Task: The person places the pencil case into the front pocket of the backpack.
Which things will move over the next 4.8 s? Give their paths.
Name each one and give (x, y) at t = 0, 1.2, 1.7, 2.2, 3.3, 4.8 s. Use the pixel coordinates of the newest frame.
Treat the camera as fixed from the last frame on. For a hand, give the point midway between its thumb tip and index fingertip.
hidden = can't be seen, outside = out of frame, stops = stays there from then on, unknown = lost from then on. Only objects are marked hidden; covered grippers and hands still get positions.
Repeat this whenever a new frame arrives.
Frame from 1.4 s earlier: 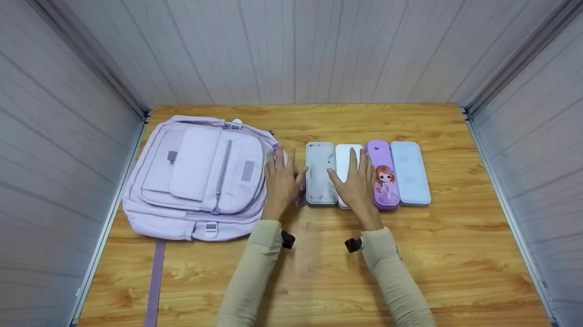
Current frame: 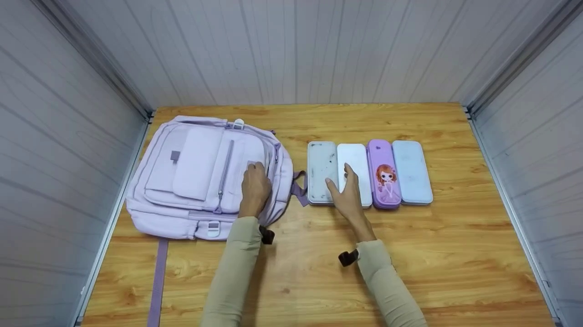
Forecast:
left hand: (259, 172) (256, 166) (255, 166) (257, 163) (258, 178) (236, 157)
right hand: (334, 170) (330, 178) (329, 179) (328, 179) (328, 181) (324, 190)

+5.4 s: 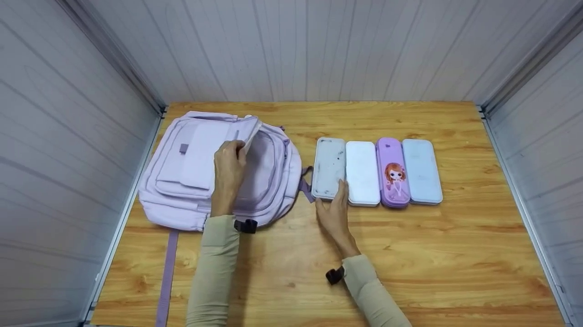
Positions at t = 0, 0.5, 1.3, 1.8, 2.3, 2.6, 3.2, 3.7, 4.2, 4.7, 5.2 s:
scuffed gray pencil case: (329, 168) (328, 167) (328, 164) (327, 164) (326, 165) (327, 165) (328, 157) (317, 150) (300, 153) (285, 158) (274, 159)
left hand: (240, 145) (241, 144) (232, 142) (230, 141) (228, 139) stops
right hand: (326, 188) (325, 183) (325, 179) (326, 179) (327, 180) (328, 180) (330, 174) (324, 167) (311, 168) (298, 170) (289, 172)

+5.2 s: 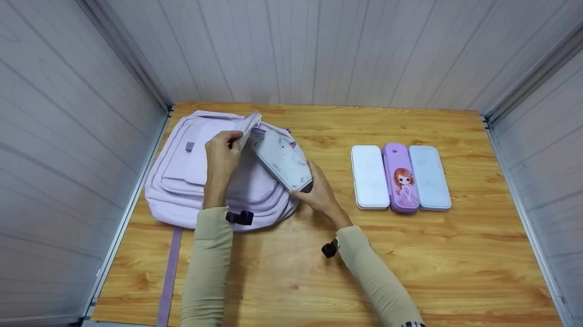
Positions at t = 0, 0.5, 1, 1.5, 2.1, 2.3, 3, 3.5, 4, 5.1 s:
scuffed gray pencil case: (282, 160) (274, 161) (279, 157) (272, 155) (267, 155) (265, 154) (263, 154) (261, 154) (258, 155) (254, 155)
right hand: (297, 173) (290, 172) (301, 169) (294, 163) (284, 160) (280, 159) (278, 158) (276, 158) (270, 158) (262, 158)

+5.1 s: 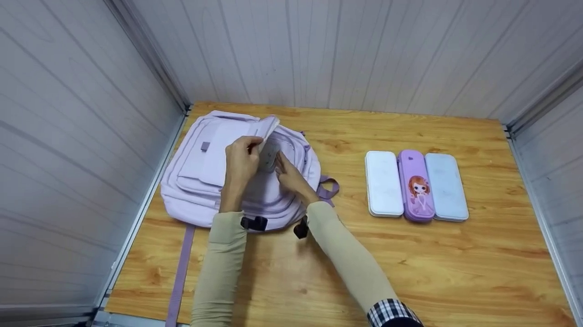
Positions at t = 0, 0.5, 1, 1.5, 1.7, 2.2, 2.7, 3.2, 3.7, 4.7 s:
white pencil case: (384, 183) (384, 183) (384, 183) (384, 183) (384, 183) (383, 182) (384, 182) (383, 182) (374, 177) (322, 178)
right hand: (276, 160) (287, 158) (323, 170) (364, 185) (378, 189) (382, 198) (384, 201) (387, 200) (382, 195) (339, 196)

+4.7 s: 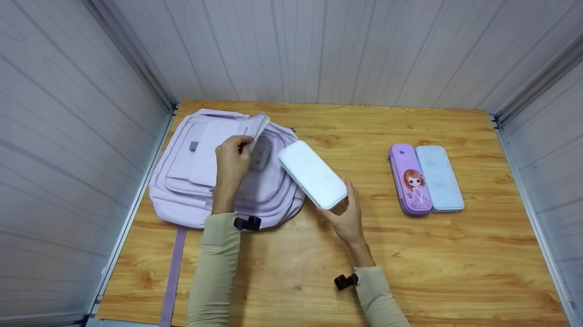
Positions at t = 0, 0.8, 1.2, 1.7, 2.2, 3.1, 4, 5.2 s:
white pencil case: (313, 174) (278, 192) (269, 192) (262, 189) (259, 184) (254, 181) (247, 181) (249, 180)
right hand: (330, 192) (301, 202) (289, 198) (277, 193) (274, 187) (263, 183) (259, 178) (304, 198)

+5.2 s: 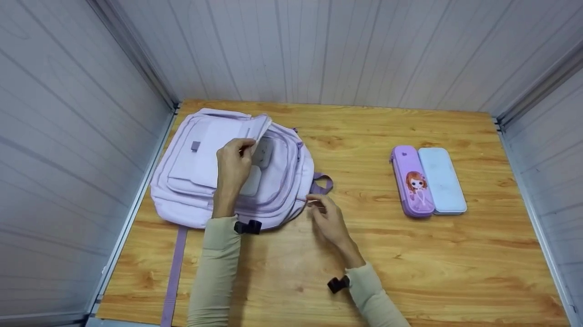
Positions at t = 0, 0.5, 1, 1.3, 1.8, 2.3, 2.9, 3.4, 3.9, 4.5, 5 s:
purple cartoon girl pencil case: (413, 181) (413, 181) (412, 181) (413, 181) (412, 178) (405, 175) (386, 168) (363, 167) (333, 166) (290, 163) (284, 156)
right hand: (306, 199) (368, 197) (416, 204) (418, 204) (416, 200) (412, 197) (396, 191) (378, 188) (351, 182) (310, 170) (303, 162)

